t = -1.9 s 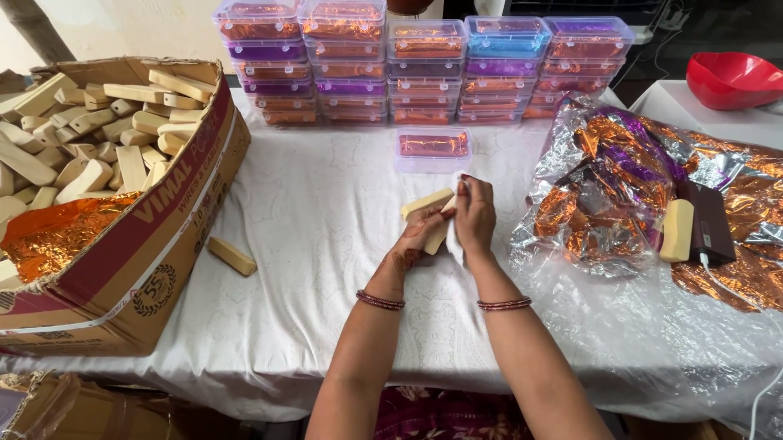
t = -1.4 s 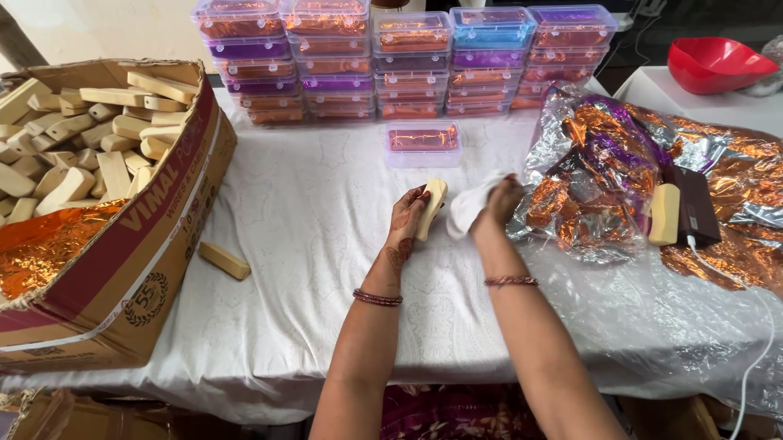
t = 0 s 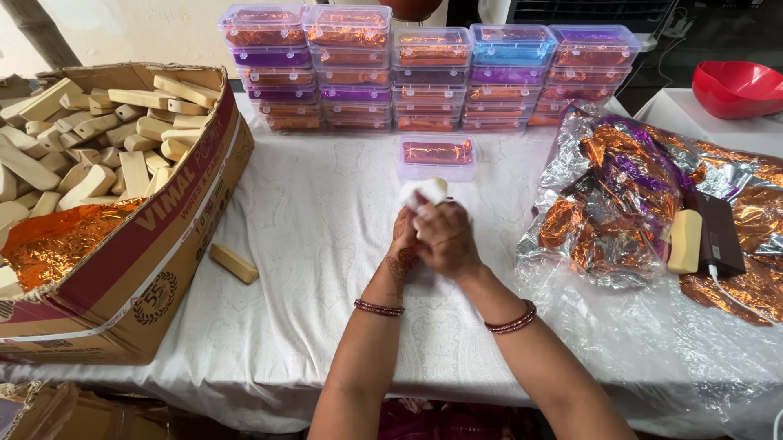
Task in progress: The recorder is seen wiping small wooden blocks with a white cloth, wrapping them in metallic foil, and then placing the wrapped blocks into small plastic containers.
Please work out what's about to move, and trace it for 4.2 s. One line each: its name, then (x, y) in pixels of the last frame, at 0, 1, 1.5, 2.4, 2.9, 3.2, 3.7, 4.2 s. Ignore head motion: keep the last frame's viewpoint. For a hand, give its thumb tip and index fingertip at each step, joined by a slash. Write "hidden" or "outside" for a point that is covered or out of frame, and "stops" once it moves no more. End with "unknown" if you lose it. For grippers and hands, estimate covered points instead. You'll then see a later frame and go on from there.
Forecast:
white cloth: (418, 198) (464, 244) (464, 219) (456, 214) (458, 210) (420, 203) (441, 228) (446, 224)
pale wooden block: (432, 196) (425, 197) (444, 216) (423, 200) (435, 212) (419, 196) (409, 204) (430, 221)
left hand: (413, 200)/(436, 199) (413, 201)/(415, 188) (433, 207)/(442, 199) (409, 195)/(417, 178) (439, 205)/(443, 191) (399, 197)/(418, 193) (399, 196)/(404, 181) (434, 207)/(443, 199)
right hand: (417, 227)/(425, 203) (460, 201)/(463, 184) (470, 191)/(472, 176) (450, 200)/(449, 190) (455, 194)/(458, 178) (418, 223)/(414, 203) (436, 206)/(439, 185) (447, 200)/(451, 180)

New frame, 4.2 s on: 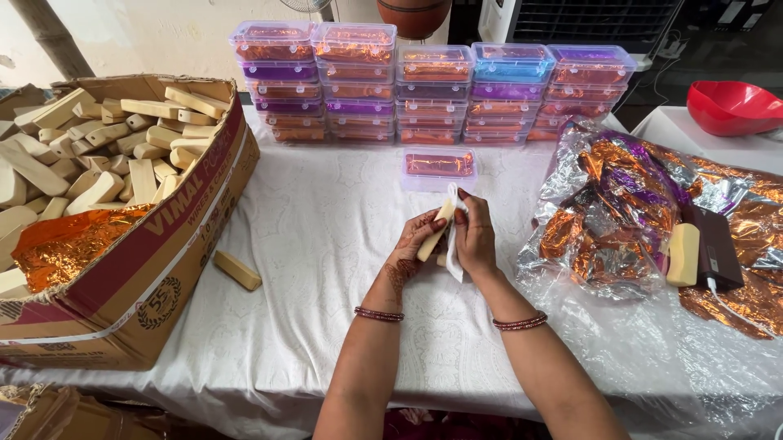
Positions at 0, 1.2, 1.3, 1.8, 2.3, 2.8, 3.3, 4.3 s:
white cloth: (453, 235) (452, 244) (455, 248) (438, 239) (418, 235) (468, 235) (460, 238) (411, 230)
pale wooden block: (436, 232) (434, 244) (434, 243) (427, 244) (426, 210) (434, 226) (439, 236) (419, 202)
left hand: (440, 218)/(449, 210) (437, 222)/(446, 220) (446, 226)/(450, 211) (417, 216)/(433, 216) (405, 211)/(423, 207) (434, 216)/(437, 202) (436, 222)/(441, 213) (399, 213)/(416, 203)
right hand: (454, 211)/(458, 192) (442, 221)/(449, 202) (453, 213)/(462, 198) (424, 235)/(431, 221) (414, 250)/(422, 220) (468, 209)/(477, 196) (452, 214)/(461, 198) (413, 242)/(415, 212)

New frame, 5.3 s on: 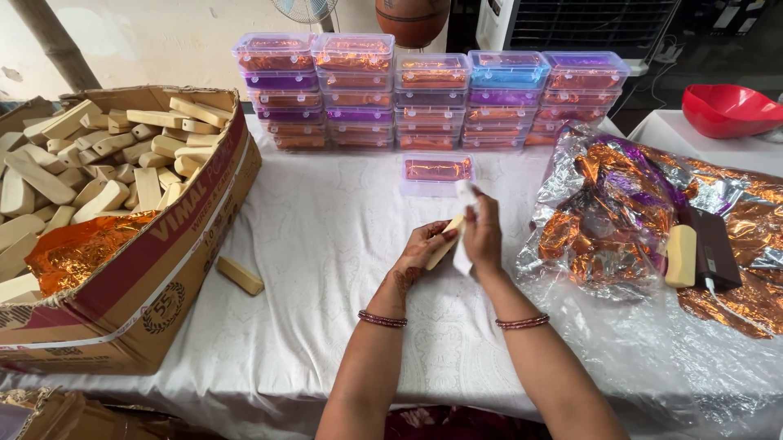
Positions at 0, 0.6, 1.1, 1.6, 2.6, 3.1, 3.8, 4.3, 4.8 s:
white cloth: (464, 232) (443, 221) (425, 254) (461, 246) (412, 249) (419, 237) (412, 242) stops
pale wooden block: (444, 242) (430, 247) (416, 215) (423, 226) (424, 208) (417, 205) (406, 201) (405, 210) (398, 211)
left hand: (450, 229)/(453, 222) (427, 217)/(441, 222) (402, 212)/(410, 199) (423, 213)/(422, 202) (406, 217)/(423, 214) (399, 212)/(416, 207) (390, 215)/(394, 202) (388, 216)/(397, 207) (393, 218)/(399, 207)
right hand: (463, 207)/(470, 190) (427, 234)/(433, 209) (408, 254)/(420, 238) (458, 209)/(471, 207) (401, 252)/(404, 218) (418, 239)/(419, 224) (409, 247)/(405, 224) (415, 250)/(406, 238) (404, 244)/(409, 210)

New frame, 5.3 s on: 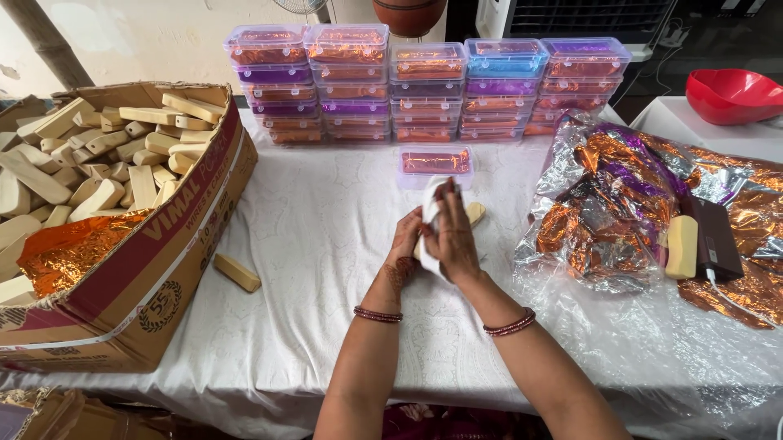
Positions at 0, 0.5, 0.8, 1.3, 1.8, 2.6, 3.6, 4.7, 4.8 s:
white cloth: (429, 226) (433, 256) (419, 248) (425, 250) (442, 213) (445, 234) (470, 237) (478, 245) (493, 246)
pale wooden block: (395, 206) (389, 207) (404, 201) (402, 212) (431, 217) (423, 224) (432, 225) (444, 221) (437, 223)
left hand: (421, 210)/(433, 205) (373, 209)/(380, 195) (387, 205)/(396, 193) (393, 209)/(396, 197) (433, 221)/(427, 200) (432, 236)/(402, 185) (432, 241)/(408, 190) (422, 225)/(439, 185) (419, 227)/(436, 184)
right hand: (414, 230)/(430, 191) (422, 249)/(403, 242) (416, 240)/(410, 230) (423, 231)/(420, 211) (449, 216)/(450, 200) (445, 225)/(434, 223) (449, 225)/(440, 220) (467, 220)/(461, 213) (457, 224)/(449, 220)

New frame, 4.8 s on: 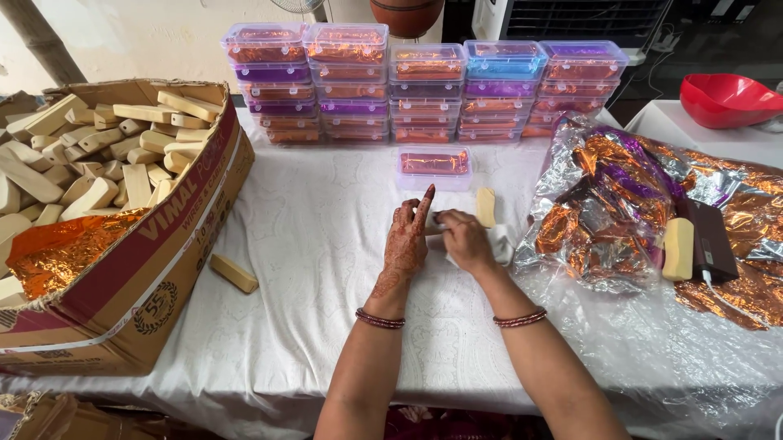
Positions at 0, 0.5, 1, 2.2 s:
white cloth: (487, 248) (492, 245) (489, 244) (454, 222)
pale wooden block: (432, 226) (432, 225) (443, 213) (434, 208)
left hand: (414, 230)/(432, 187) (414, 234)/(427, 184) (428, 235)/(416, 185) (425, 219)/(428, 201)
right hand: (452, 226)/(444, 223) (448, 225)/(437, 218) (441, 230)/(428, 229) (457, 213)/(457, 188)

